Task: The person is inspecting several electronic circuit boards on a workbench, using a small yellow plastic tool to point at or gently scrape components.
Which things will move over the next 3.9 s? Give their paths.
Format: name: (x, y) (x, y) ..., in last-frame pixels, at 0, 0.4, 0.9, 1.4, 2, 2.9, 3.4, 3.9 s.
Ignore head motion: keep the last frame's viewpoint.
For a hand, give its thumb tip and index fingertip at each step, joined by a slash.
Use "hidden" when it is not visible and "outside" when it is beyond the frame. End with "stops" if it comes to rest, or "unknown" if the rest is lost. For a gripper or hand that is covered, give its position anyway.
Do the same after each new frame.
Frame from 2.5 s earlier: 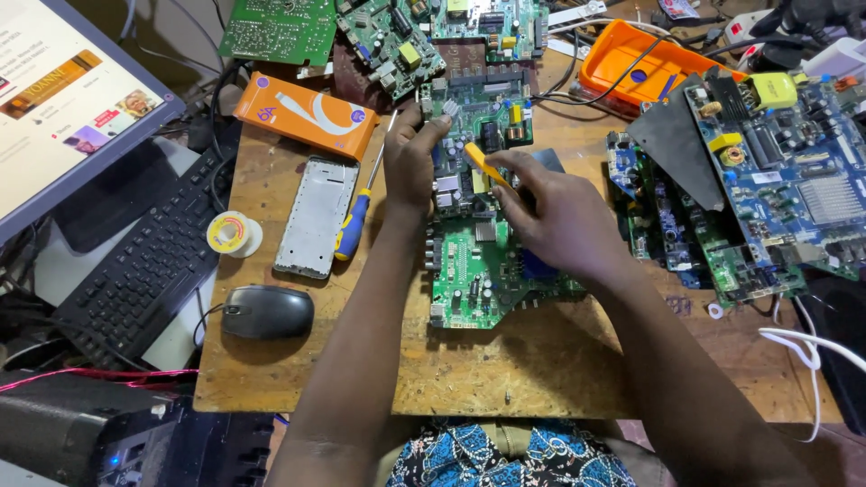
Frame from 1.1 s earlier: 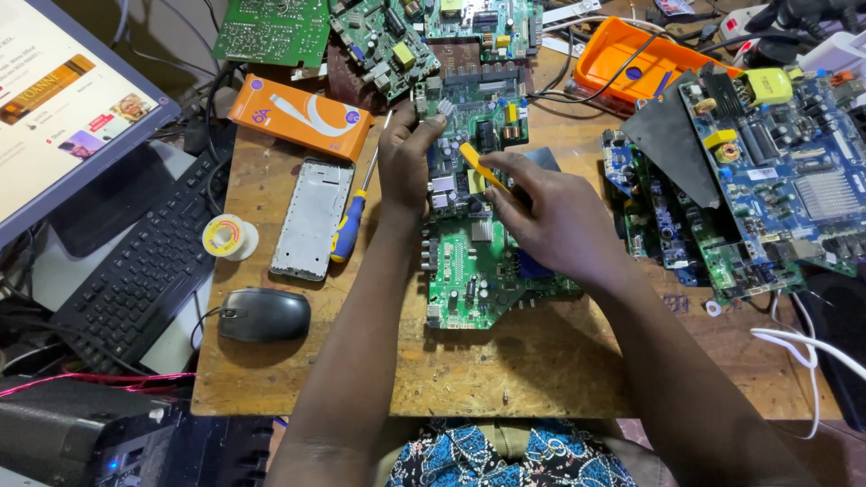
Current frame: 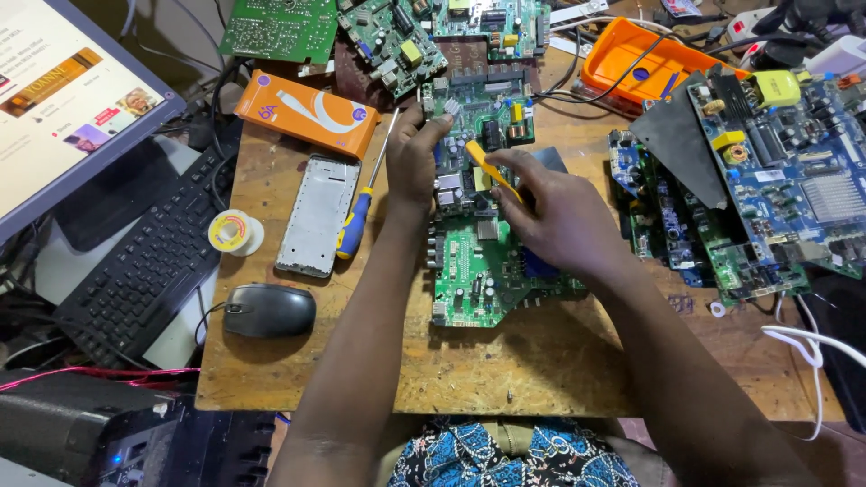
small yellow plastic brush: (490, 168) (490, 171) (502, 161) (499, 166) (521, 146) (554, 112) (583, 97) (622, 75)
blue-green circuit board with yellow transformer: (482, 139) (483, 145) (484, 145) (486, 139) (495, 139) (498, 139) (500, 139) (512, 148)
left hand: (447, 115)/(447, 104) (450, 116)/(449, 107) (453, 116)/(450, 101) (455, 119)/(454, 105) (462, 124)/(461, 106) (478, 130)/(477, 107) (471, 139)/(472, 110) (478, 149)/(479, 116)
right hand: (501, 198)/(489, 159) (499, 199)/(489, 161) (509, 184)/(496, 153) (510, 188)/(497, 160) (531, 168)/(518, 138) (555, 140)/(556, 100) (580, 124)/(583, 86) (617, 107)/(627, 69)

